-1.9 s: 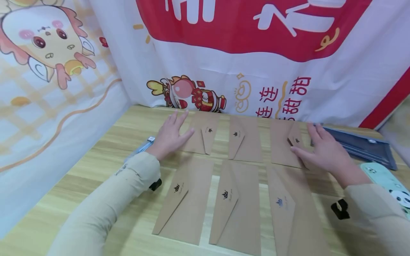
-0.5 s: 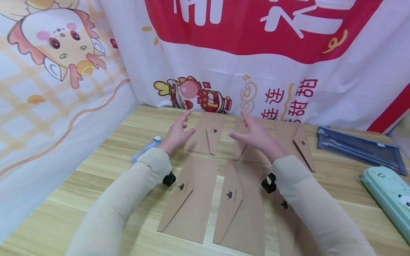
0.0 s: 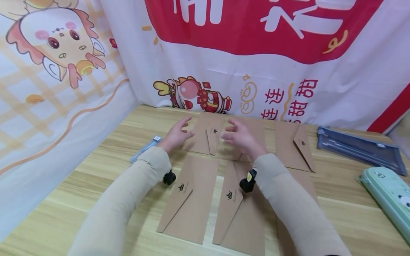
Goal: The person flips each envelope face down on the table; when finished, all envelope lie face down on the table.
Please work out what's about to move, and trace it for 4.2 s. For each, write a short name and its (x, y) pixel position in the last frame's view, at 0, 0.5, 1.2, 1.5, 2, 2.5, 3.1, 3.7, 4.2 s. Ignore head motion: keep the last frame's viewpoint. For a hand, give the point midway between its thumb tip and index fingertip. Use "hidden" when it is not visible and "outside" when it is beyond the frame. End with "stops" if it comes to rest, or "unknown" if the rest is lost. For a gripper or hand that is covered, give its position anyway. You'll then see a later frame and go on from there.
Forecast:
brown paper envelope: (206, 134) (206, 134) (206, 134) (205, 133) (200, 130) (205, 125) (211, 126) (211, 125) (214, 122)
left hand: (190, 124) (190, 129) (190, 131) (186, 130) (183, 125) (194, 119) (207, 117) (207, 117) (210, 117)
right hand: (222, 127) (220, 136) (215, 140) (213, 141) (208, 142) (208, 143) (207, 144) (205, 133) (207, 134)

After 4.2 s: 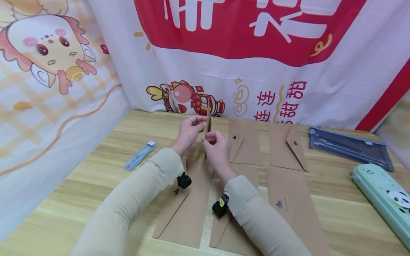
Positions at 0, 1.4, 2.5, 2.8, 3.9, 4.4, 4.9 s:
brown paper envelope: (208, 125) (215, 126) (203, 131) (200, 133) (202, 130) stops
left hand: (204, 121) (193, 134) (184, 140) (181, 143) (181, 139) (208, 137) (224, 142)
right hand: (201, 137) (224, 136) (211, 148) (207, 152) (214, 147) (236, 139) (257, 145)

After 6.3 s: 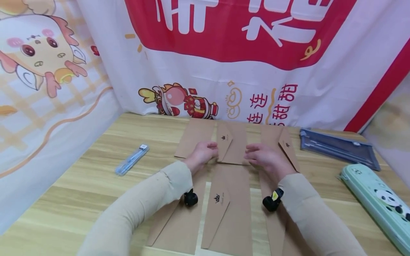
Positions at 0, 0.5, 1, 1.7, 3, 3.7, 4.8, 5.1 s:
brown paper envelope: (231, 142) (220, 139) (215, 135) (225, 141) (228, 133) (234, 112) (232, 135) (232, 140)
left hand: (215, 148) (204, 143) (204, 134) (223, 130) (226, 126) (212, 133) (212, 148) (213, 152)
right hand: (242, 151) (228, 152) (218, 154) (222, 150) (229, 139) (246, 135) (244, 151) (244, 154)

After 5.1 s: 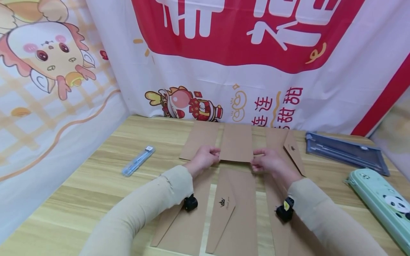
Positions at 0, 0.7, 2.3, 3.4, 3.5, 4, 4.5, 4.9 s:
brown paper envelope: (284, 146) (284, 146) (284, 146) (280, 149) (277, 148) (265, 142) (266, 142) (270, 131)
left hand: (217, 154) (215, 157) (263, 156) (264, 157) (263, 155) (256, 145) (265, 140) (274, 139)
right hand: (248, 157) (250, 159) (299, 156) (292, 156) (290, 156) (271, 156) (266, 160) (268, 160)

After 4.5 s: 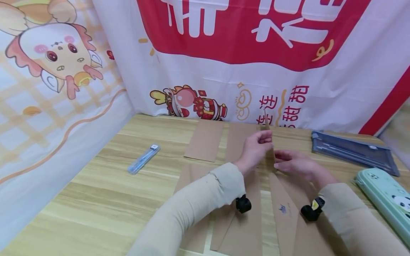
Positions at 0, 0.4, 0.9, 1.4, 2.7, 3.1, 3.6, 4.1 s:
brown paper envelope: (270, 140) (274, 129) (273, 127) (273, 126) (288, 128) (287, 133) (282, 136) (282, 145)
left hand: (270, 139) (279, 138) (279, 137) (281, 137) (269, 147) (269, 149) (263, 152) (262, 159)
right hand: (271, 158) (273, 158) (274, 146) (278, 150) (300, 150) (298, 154) (298, 155) (295, 164)

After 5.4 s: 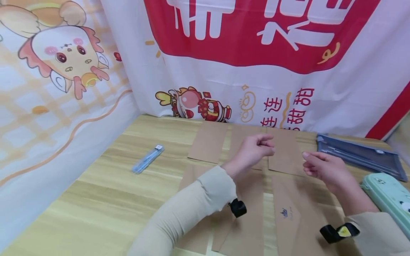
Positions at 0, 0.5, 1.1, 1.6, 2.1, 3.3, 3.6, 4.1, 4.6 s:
brown paper envelope: (193, 176) (193, 176) (193, 176) (193, 176) (193, 176) (185, 195) (191, 194) stops
left hand: (270, 144) (238, 156) (186, 174) (175, 183) (172, 183) (182, 165) (189, 165) stops
right hand: (297, 155) (269, 167) (224, 190) (215, 190) (209, 190) (190, 189) (196, 191) (183, 181) (181, 182)

